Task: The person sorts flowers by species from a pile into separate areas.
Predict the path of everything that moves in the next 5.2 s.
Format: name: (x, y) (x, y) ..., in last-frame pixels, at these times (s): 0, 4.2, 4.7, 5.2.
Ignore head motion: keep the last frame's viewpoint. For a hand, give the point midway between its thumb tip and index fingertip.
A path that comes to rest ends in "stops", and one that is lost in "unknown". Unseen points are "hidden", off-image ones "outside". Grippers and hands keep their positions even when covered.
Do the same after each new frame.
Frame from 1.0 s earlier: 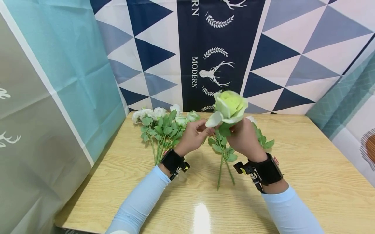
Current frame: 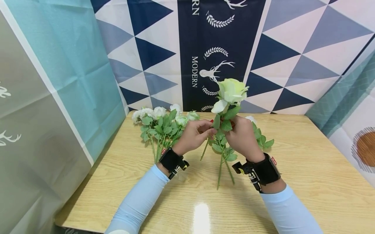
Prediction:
pale green rose with a loose petal: (224, 115) (309, 141) stops
pale green leafy rose: hidden (169, 133) (168, 131) (166, 125)
left hand: (223, 131) (174, 140) (173, 137) (171, 133)
right hand: (227, 122) (347, 139) (338, 119) (330, 113)

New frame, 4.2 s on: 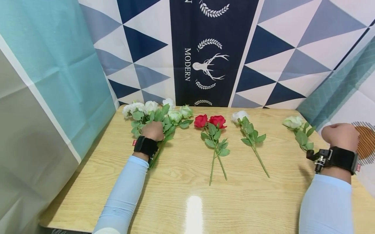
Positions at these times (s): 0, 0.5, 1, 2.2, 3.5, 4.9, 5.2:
pale green leafy rose: (161, 129) (159, 127) (157, 121) (161, 105) (207, 119) (213, 119) (205, 116)
left hand: (166, 137) (165, 133) (163, 130) (169, 114) (215, 135) (217, 132) (215, 129)
right hand: (338, 135) (331, 115) (323, 109) (300, 103) (220, 121) stops

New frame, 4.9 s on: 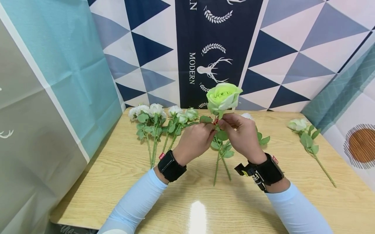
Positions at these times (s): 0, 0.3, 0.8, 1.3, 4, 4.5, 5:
pale green leafy rose: (217, 120) (209, 117) (200, 111) (210, 107) (300, 134) (305, 139) (305, 139)
left hand: (221, 133) (219, 130) (212, 119) (214, 117) (179, 130) (175, 137) (173, 136)
right hand: (226, 121) (224, 122) (212, 132) (224, 126) (317, 133) (276, 128) (261, 131)

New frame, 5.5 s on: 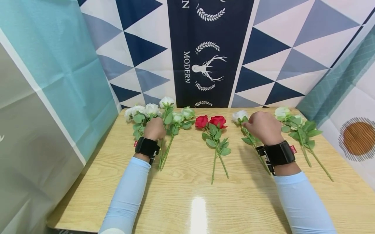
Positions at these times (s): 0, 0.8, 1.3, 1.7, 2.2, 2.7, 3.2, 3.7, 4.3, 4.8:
white rose: (164, 127) (181, 98) (209, 110) (217, 110) (222, 119) (220, 109) (216, 110) (238, 105) (248, 131) (249, 134)
left hand: (169, 130) (188, 112) (214, 127) (221, 133) (215, 126) (218, 130) (220, 134) (206, 118) (195, 114) (196, 116)
right hand: (255, 127) (228, 120) (218, 119) (219, 121) (216, 124) (218, 121) (220, 120) (243, 110) (257, 133) (257, 138)

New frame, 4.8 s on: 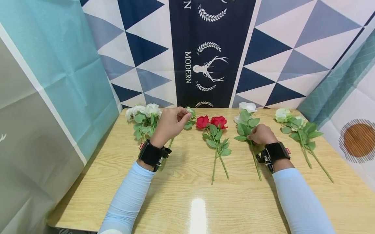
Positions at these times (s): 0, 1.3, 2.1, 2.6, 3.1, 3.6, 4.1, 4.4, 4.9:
pale green rose with a bare stem: (171, 137) (171, 137) (169, 136) (167, 136) (167, 129) (174, 106) (195, 109) (210, 118) (212, 117)
left hand: (196, 116) (182, 134) (178, 138) (176, 138) (175, 130) (184, 112) (205, 120) (217, 130) (218, 132)
right hand: (257, 139) (262, 127) (271, 110) (275, 109) (274, 107) (264, 105) (234, 113) (220, 119) (219, 122)

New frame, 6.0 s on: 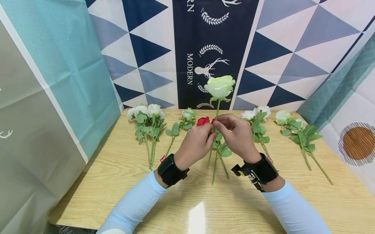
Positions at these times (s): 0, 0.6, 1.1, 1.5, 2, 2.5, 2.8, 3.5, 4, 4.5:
pale green rose with a bare stem: (216, 117) (255, 106) (306, 115) (302, 127) (298, 137) (297, 138) (296, 139) (296, 139) hidden hidden
small pale green leafy rose: (175, 134) (175, 134) (175, 134) (175, 134) (175, 134) (175, 134) (175, 134) (174, 134) (172, 133) (177, 112)
left hand: (222, 133) (208, 119) (183, 109) (180, 110) (179, 111) (178, 115) (175, 130) (179, 144) (177, 141) (182, 124)
right hand: (221, 121) (259, 103) (311, 112) (310, 129) (306, 139) (307, 138) (309, 128) (303, 109) (285, 108) (278, 105)

